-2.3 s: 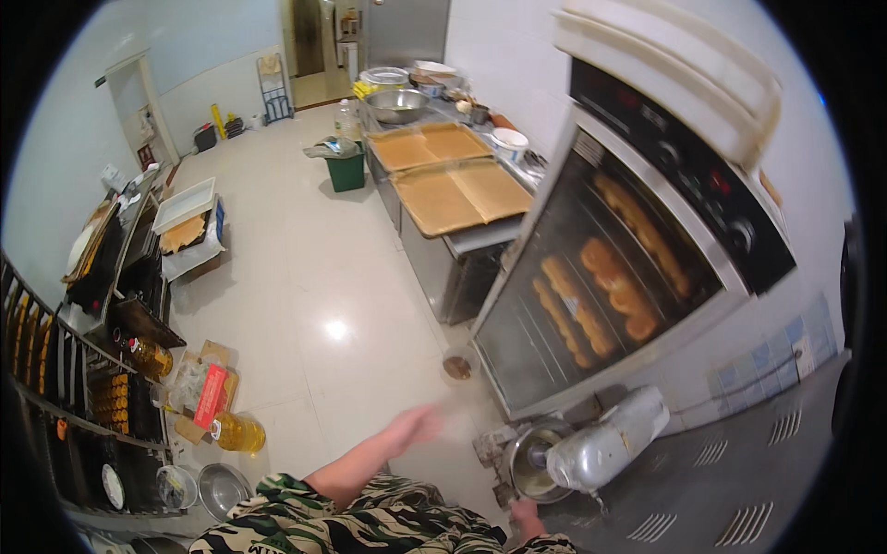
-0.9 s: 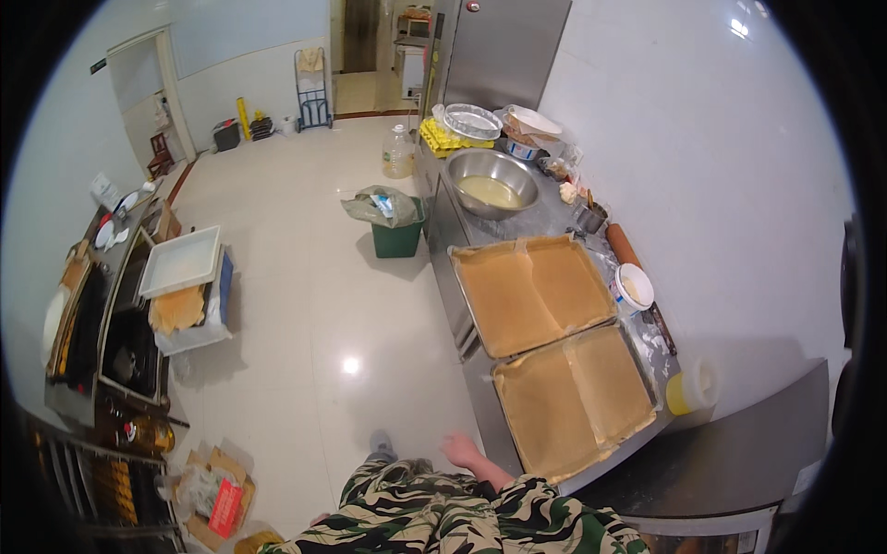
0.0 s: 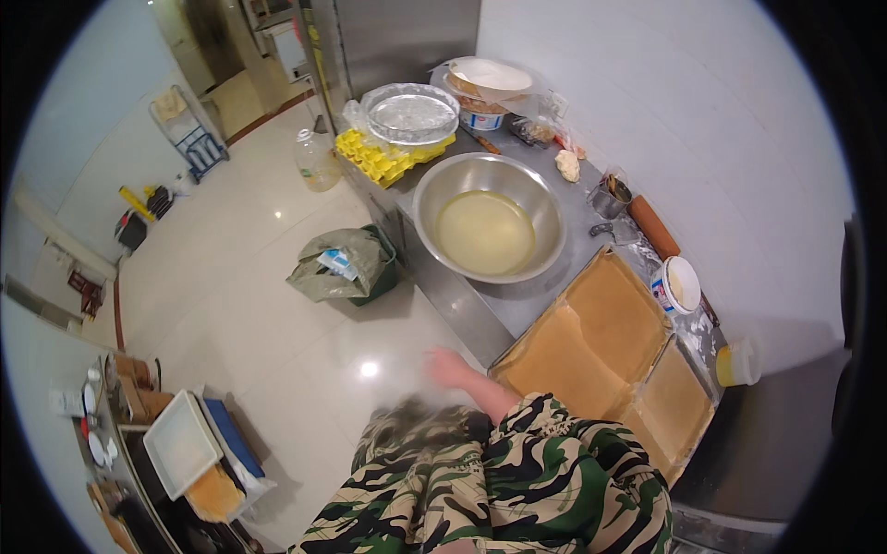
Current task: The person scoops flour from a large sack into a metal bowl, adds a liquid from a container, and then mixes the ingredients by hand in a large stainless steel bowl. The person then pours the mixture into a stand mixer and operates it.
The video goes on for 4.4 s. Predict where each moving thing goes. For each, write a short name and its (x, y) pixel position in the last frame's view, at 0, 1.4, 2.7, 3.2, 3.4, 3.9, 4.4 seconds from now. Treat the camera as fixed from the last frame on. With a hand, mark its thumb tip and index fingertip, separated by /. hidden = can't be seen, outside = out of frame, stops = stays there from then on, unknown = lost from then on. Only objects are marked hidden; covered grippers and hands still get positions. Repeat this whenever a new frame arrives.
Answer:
large stainless steel bowl: (489, 217) (494, 242) (496, 229) stops
left hand: (346, 483)/(341, 484) (419, 205)/(418, 215) (486, 226)/(517, 216) (495, 228)/(522, 207) (485, 222)/(522, 198) (522, 230)/(510, 244) (439, 275)/(449, 290)
right hand: (422, 370)/(423, 357) (485, 242)/(505, 236) (499, 236)/(505, 232) (497, 240)/(500, 237) (504, 247)/(506, 244) (507, 252)/(509, 244) (513, 227)/(523, 230)

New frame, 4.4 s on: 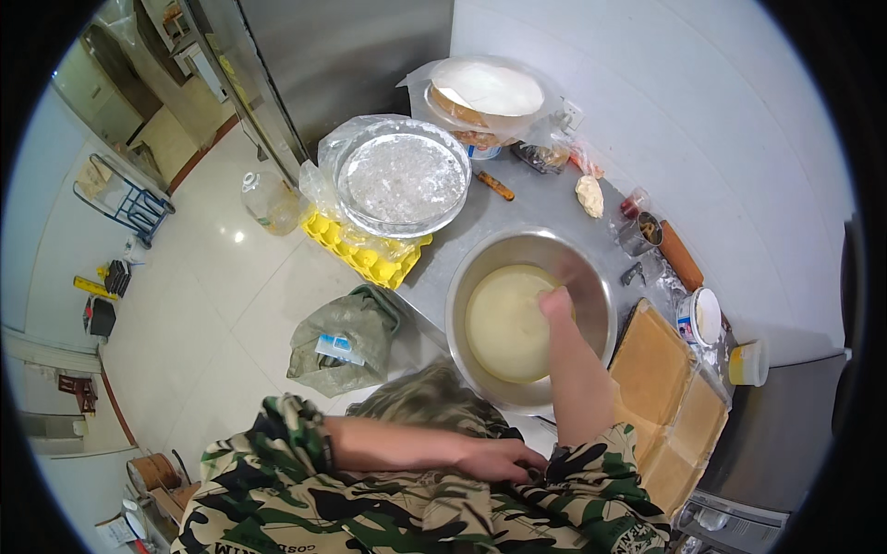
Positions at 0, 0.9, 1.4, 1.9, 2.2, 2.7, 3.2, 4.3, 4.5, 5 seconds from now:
left hand: (531, 494)/(536, 491) (550, 479)/(555, 460) (368, 374)/(365, 374) (330, 441)/(332, 448) (333, 440)/(335, 446) (343, 398)/(346, 403) (348, 433)/(350, 438) (334, 390)/(337, 398) (329, 380)/(330, 390) (307, 347)/(310, 355)
right hand: (542, 297)/(551, 295) (495, 351)/(511, 331) (514, 325)/(530, 306) (523, 343)/(540, 326) (527, 325)/(545, 310) (522, 351)/(537, 331) (509, 357)/(522, 333) (520, 333)/(538, 316) (497, 334)/(513, 312) (520, 322)/(538, 311)

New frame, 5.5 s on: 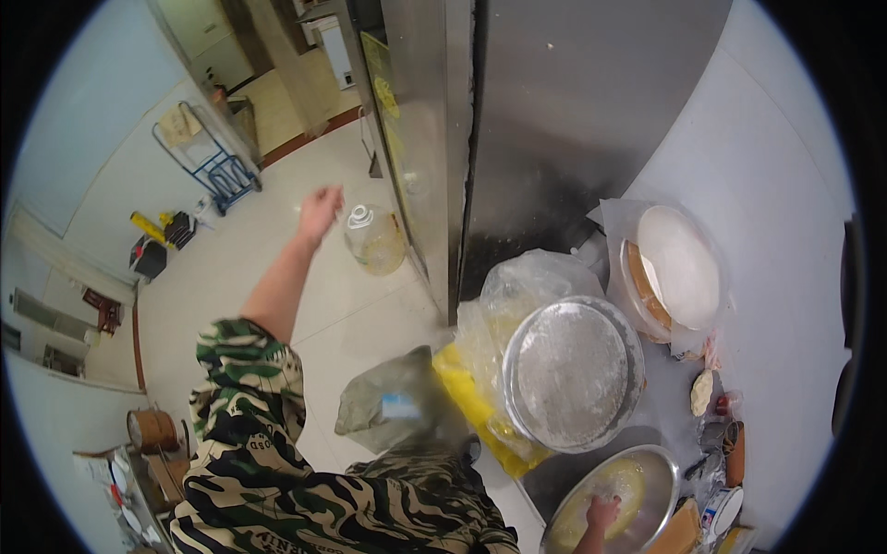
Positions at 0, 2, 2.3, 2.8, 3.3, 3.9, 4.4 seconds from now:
left hand: (342, 186)/(343, 199) (360, 128)/(348, 141) (263, 160)/(256, 177) (195, 315)/(200, 324) (377, 461)/(373, 463) (362, 455)/(359, 458) (371, 453)/(367, 457)
right hand: (597, 499)/(618, 496) (566, 493)/(592, 499) (571, 490)/(592, 494) (588, 492)/(609, 487) (597, 506)/(615, 501) (559, 505)/(580, 494) (577, 487)/(595, 480)

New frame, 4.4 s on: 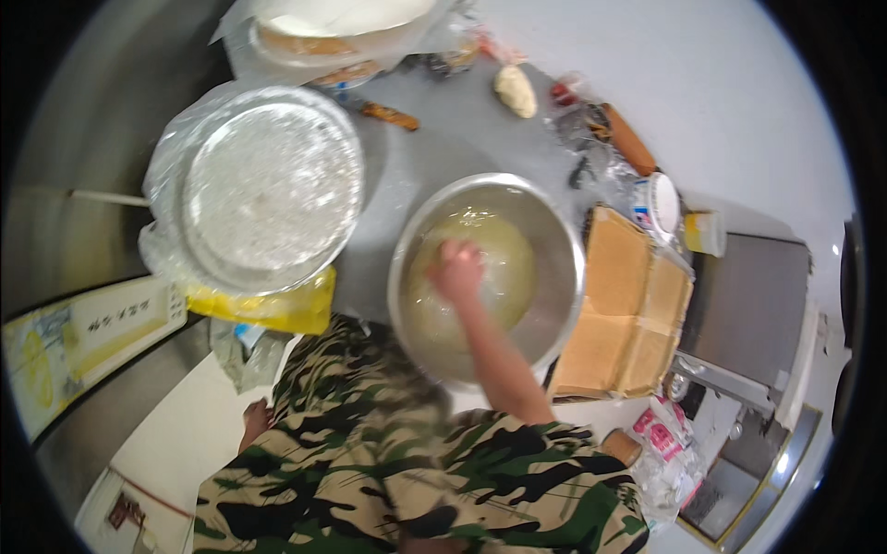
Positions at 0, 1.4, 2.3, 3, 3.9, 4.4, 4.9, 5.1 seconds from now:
left hand: (262, 394)/(267, 399) (257, 388)/(261, 389) (255, 366)/(257, 369) (251, 376)/(255, 381) (258, 390)/(261, 393) (263, 394)/(267, 396) (279, 413)/(277, 412) (280, 399)/(281, 401)
right hand: (441, 273)/(454, 253) (482, 276)/(500, 261) (469, 264)/(487, 250) (438, 301)/(446, 277) (442, 296)/(457, 271) (443, 270)/(453, 247) (456, 255)/(469, 235) (473, 301)/(487, 287)

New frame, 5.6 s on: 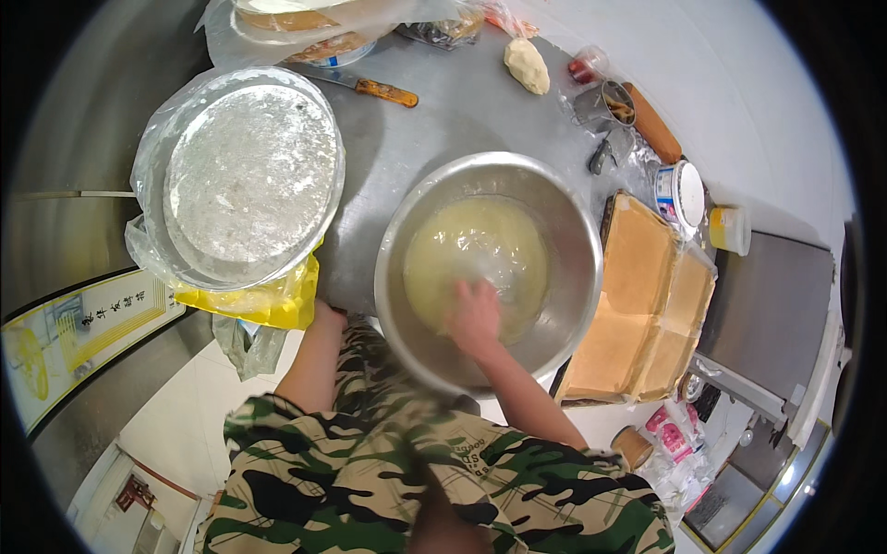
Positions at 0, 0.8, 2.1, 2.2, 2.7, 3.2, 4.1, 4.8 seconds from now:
left hand: (349, 311)/(339, 315) (339, 316)/(332, 315) (338, 307)/(332, 303) (337, 310)/(333, 306) (333, 311)/(328, 308) (332, 308)/(325, 307) (313, 293)/(318, 291) (316, 290)/(319, 286)
right hand: (463, 302)/(469, 282) (463, 304)/(467, 286) (438, 302)/(447, 276) (447, 261)/(457, 234) (476, 257)/(493, 235) (492, 277)/(510, 257) (489, 290)/(502, 275) (482, 263)/(498, 239)

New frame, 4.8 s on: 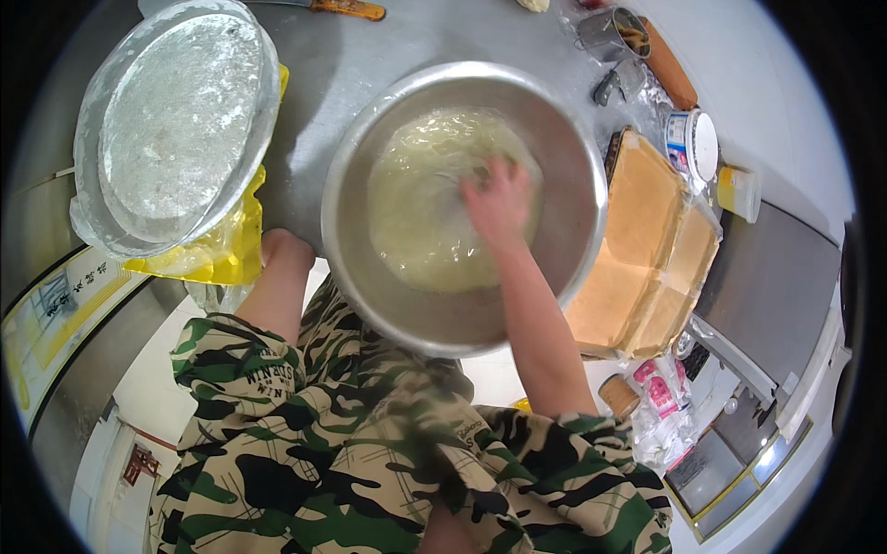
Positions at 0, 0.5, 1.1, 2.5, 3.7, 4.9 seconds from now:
yellow egg tray: (215, 253) (215, 253) (215, 253) (220, 246) (172, 202) (172, 202)
round floury metal sieve: (180, 129) (180, 129) (180, 129) (183, 117) (140, 100) (140, 100)
left hand: (273, 237)/(278, 232) (275, 237)/(281, 230) (275, 237)/(280, 229) (281, 233)/(276, 236) (274, 202)/(264, 203) unknown
right hand: (460, 196)/(478, 169) (472, 230)/(482, 208) (410, 218)/(415, 186) (425, 206)/(440, 167) (462, 202)/(475, 167) (466, 198)/(484, 178)

